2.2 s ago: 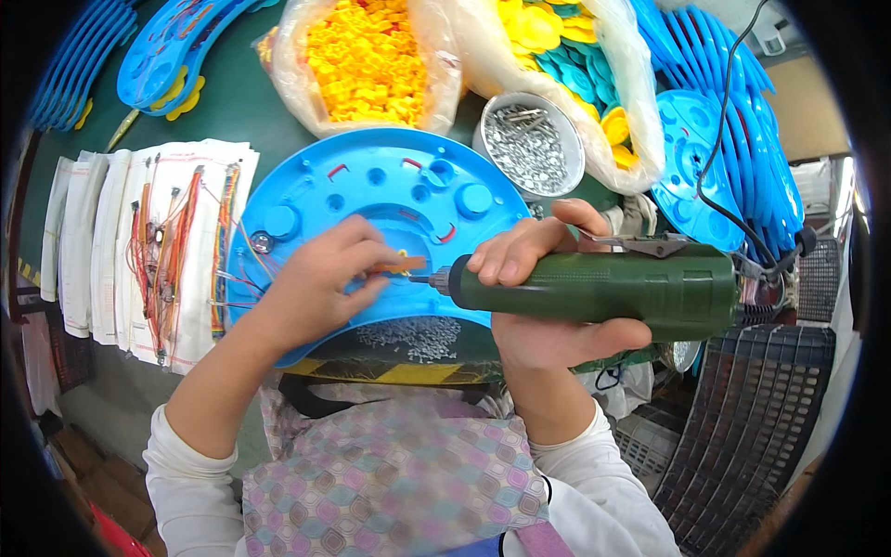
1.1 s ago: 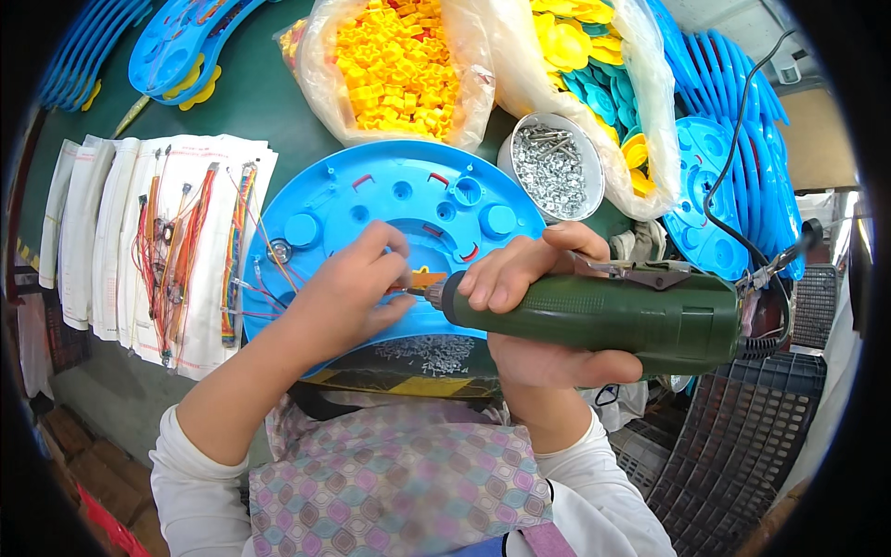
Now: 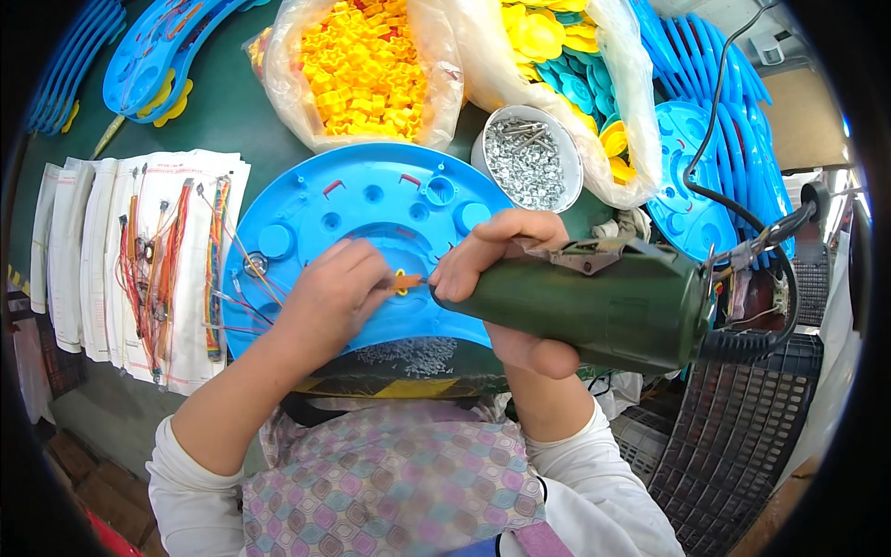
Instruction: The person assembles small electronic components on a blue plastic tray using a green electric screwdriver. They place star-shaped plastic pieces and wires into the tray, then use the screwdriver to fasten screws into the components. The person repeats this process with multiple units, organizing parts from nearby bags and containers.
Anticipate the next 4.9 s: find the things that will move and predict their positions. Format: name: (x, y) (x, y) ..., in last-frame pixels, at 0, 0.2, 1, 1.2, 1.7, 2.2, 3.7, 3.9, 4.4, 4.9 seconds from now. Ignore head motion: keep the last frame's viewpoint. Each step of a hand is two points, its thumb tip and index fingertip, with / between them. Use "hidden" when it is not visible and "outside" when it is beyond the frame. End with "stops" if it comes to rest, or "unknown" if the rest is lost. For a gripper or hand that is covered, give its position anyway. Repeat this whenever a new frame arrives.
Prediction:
green electric screwdriver: (578, 301) (579, 293) (561, 295) (542, 300) (478, 307) (498, 271) (537, 236) (563, 242) (630, 269) (678, 298)
orange circuit board with wires: (400, 281) (401, 282) (380, 285) (372, 287) (368, 288) (365, 288) (382, 288) stops
left hand: (386, 299)/(382, 289) (391, 298)/(392, 286) (371, 299)/(365, 286) (357, 303)/(348, 288) (346, 295)/(342, 291) (259, 329)/(277, 298) (288, 286)/(284, 267) (332, 253)/(343, 219) (434, 205)/(439, 179) (426, 207)/(434, 187)
right hand: (584, 380)/(483, 210) (616, 395)/(497, 192) (604, 399)/(473, 195) (582, 401)/(444, 195) (453, 412)/(370, 229) (647, 346)/(412, 177) (534, 240)/(507, 173) (597, 243)/(543, 180) (670, 272)/(624, 213) (709, 314)/(680, 245)

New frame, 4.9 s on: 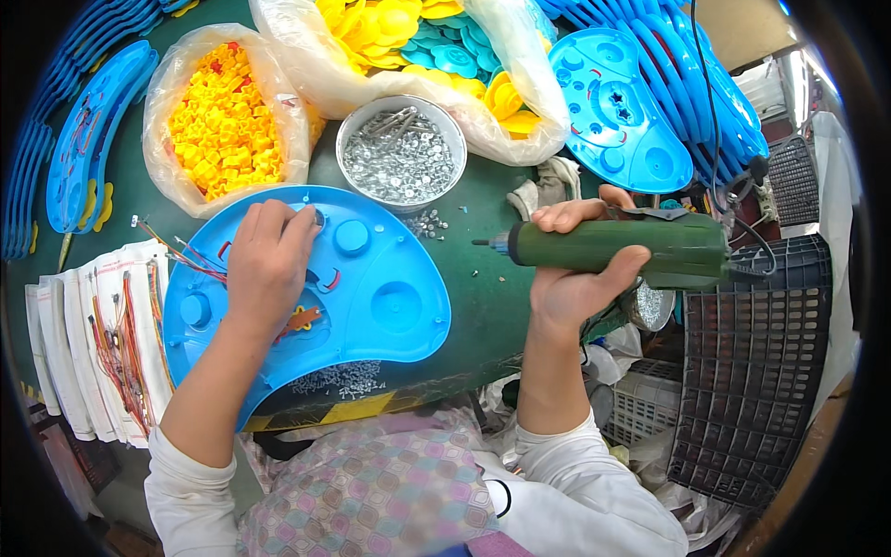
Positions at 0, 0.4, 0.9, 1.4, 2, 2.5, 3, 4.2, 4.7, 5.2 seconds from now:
green electric screwdriver: (613, 248) (568, 234) (606, 281) (568, 301) (549, 316) (530, 307) (559, 271) (351, 377) (214, 410) (203, 405)
orange circuit board with wires: (295, 322) (296, 322) (278, 333) stops
left hand: (314, 234)/(311, 214) (314, 240)/(308, 210) (406, 296)/(408, 271) (388, 318)/(390, 301) (392, 337)/(373, 316) (388, 341)/(369, 319) (389, 339)/(387, 312) (277, 369)/(273, 354) (215, 383)/(180, 359) (216, 376)/(193, 348)
right hand: (656, 257)/(602, 183) (575, 242)/(534, 177) (675, 327)/(609, 202) (630, 361)/(542, 227) (574, 400)/(505, 246) (534, 377)/(472, 258) (618, 310)/(507, 208) (485, 462)/(283, 294) (287, 500)/(175, 343) (251, 486)/(173, 345)

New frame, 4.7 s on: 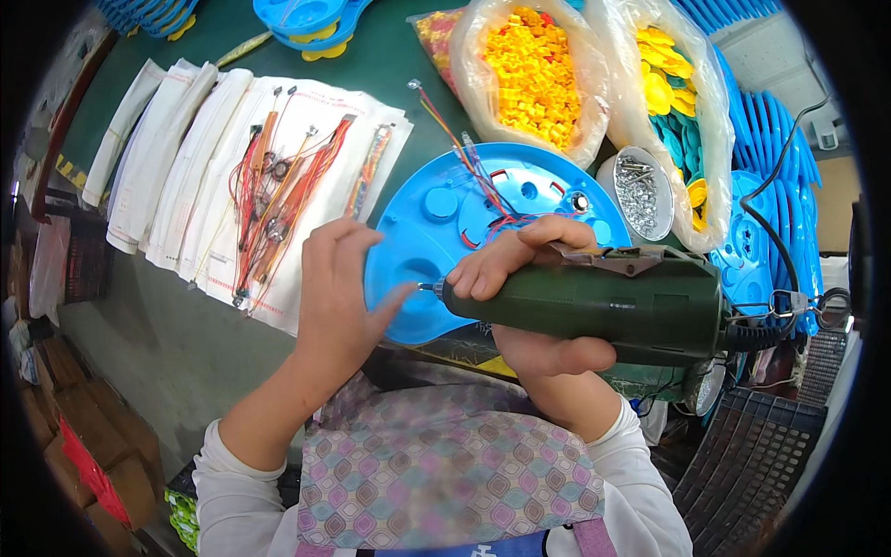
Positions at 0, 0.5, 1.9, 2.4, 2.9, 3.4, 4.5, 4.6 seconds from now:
green electric screwdriver: (585, 301) (555, 293) (738, 258) (743, 264) (740, 260) (729, 249) (722, 235) (723, 229)
blue plastic tray: (501, 240) (501, 237) (497, 261) stops
left hand: (393, 279)/(382, 234) (384, 273)/(373, 232) (614, 191)/(620, 189) (610, 227)/(614, 220) (597, 225)/(604, 213) (560, 226)/(564, 210) stops
right hand: (614, 399)/(533, 222) (560, 388)/(502, 221) (751, 258)/(726, 212) (757, 290)/(731, 222) (759, 296)/(733, 215) (744, 304)/(716, 199) (735, 253)/(691, 189) (733, 246)/(686, 185)

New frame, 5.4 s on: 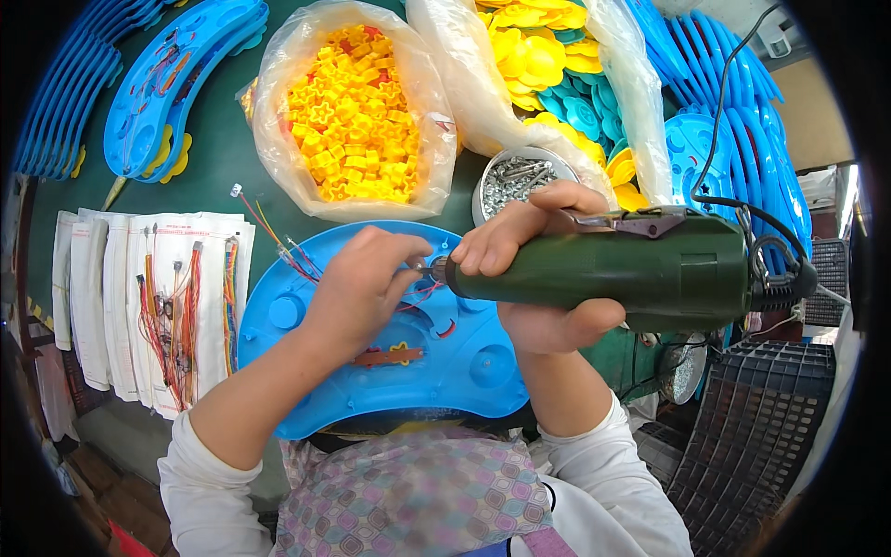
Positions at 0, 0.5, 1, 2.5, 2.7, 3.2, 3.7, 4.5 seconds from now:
green electric screwdriver: (599, 270) (606, 275) (593, 263) (659, 227) stops
left hand: (414, 280)/(425, 251) (420, 290)/(432, 261) (413, 288)/(409, 270) (273, 248)/(287, 226) (260, 240)/(267, 228) (315, 320)/(314, 306) (368, 298)/(366, 300) (334, 298)/(333, 296)
right hand: (632, 335)/(533, 177) (625, 351)/(547, 187) (632, 316)/(539, 182) (423, 292)/(429, 254) (344, 291)/(345, 269) (358, 292)/(362, 292) (377, 307)/(373, 298) (360, 300)/(346, 290)

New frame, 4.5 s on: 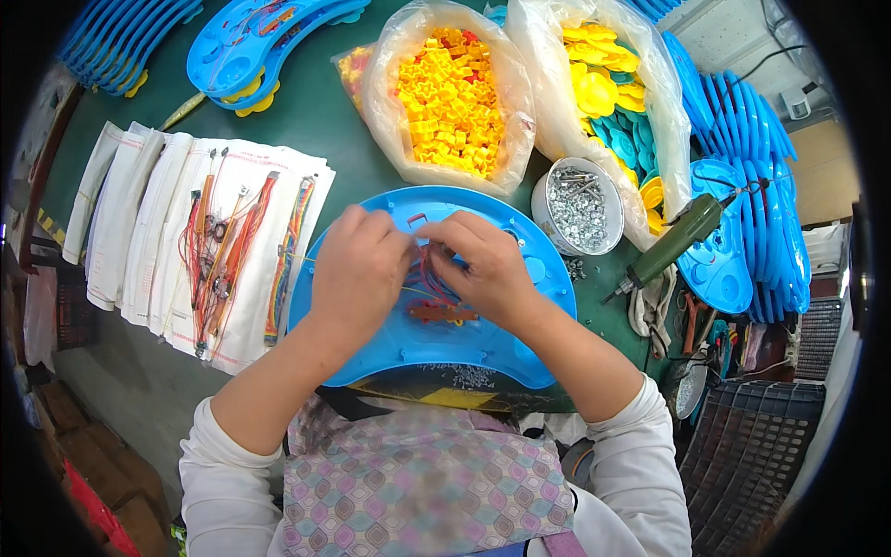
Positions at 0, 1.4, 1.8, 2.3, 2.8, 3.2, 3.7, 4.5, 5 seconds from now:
blue plastic tray: (434, 284) (434, 284) (434, 284) (434, 284) (424, 280) outside (272, 9) (265, 6) (265, 6)
orange circuit board with wires: (443, 312) (439, 315) (439, 316) (439, 314) (425, 315) outside (281, 3) outside outside
yellow plastic flower: hidden hidden hidden hidden hidden hidden hidden (334, 291) (349, 317)
left hand: (404, 252)/(404, 249) (422, 269)/(430, 237) (427, 269)/(436, 238) (421, 275)/(438, 240) (261, 294)/(260, 264) (158, 81)/(153, 73) (203, 73)/(198, 67) (355, 337)/(363, 314) (343, 329)/(354, 307)
right hand: (429, 257)/(422, 243) (456, 239)/(455, 233) (470, 252)/(457, 240) (489, 265)/(489, 258) (531, 218)/(538, 193) (599, 105)/(623, 101) (601, 118)/(611, 107) (611, 141)/(608, 137) (595, 137)/(612, 126)

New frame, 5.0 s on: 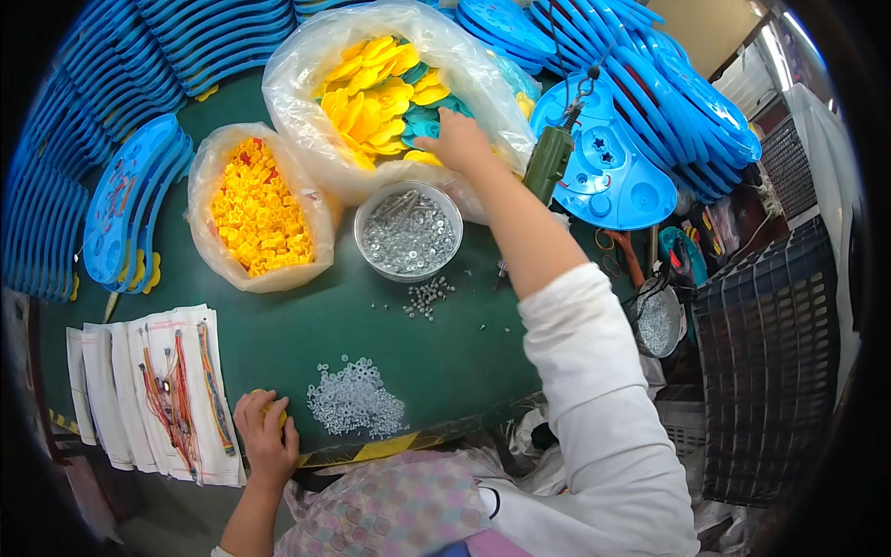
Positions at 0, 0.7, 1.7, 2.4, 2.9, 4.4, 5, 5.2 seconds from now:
blue plastic tray: (603, 156) (603, 156) (390, 345) (338, 353) (330, 348) (325, 360) stops
teal plastic flower: (422, 128) (418, 363) hidden hidden hidden hidden hidden hidden
left hand: (286, 424)/(282, 405) (384, 385)/(382, 363) (238, 370)/(268, 317) (256, 420)/(234, 393) (264, 407)/(236, 387) (214, 157)/(217, 146) (233, 219)/(229, 205) (237, 202)/(233, 190)
right hand: (425, 143)/(439, 120) (502, 304)/(491, 273) (528, 308)/(546, 262) (435, 350)/(441, 317) (444, 345)/(446, 307) (270, 171)/(269, 129) (271, 197)/(261, 185) (255, 194)/(246, 185)

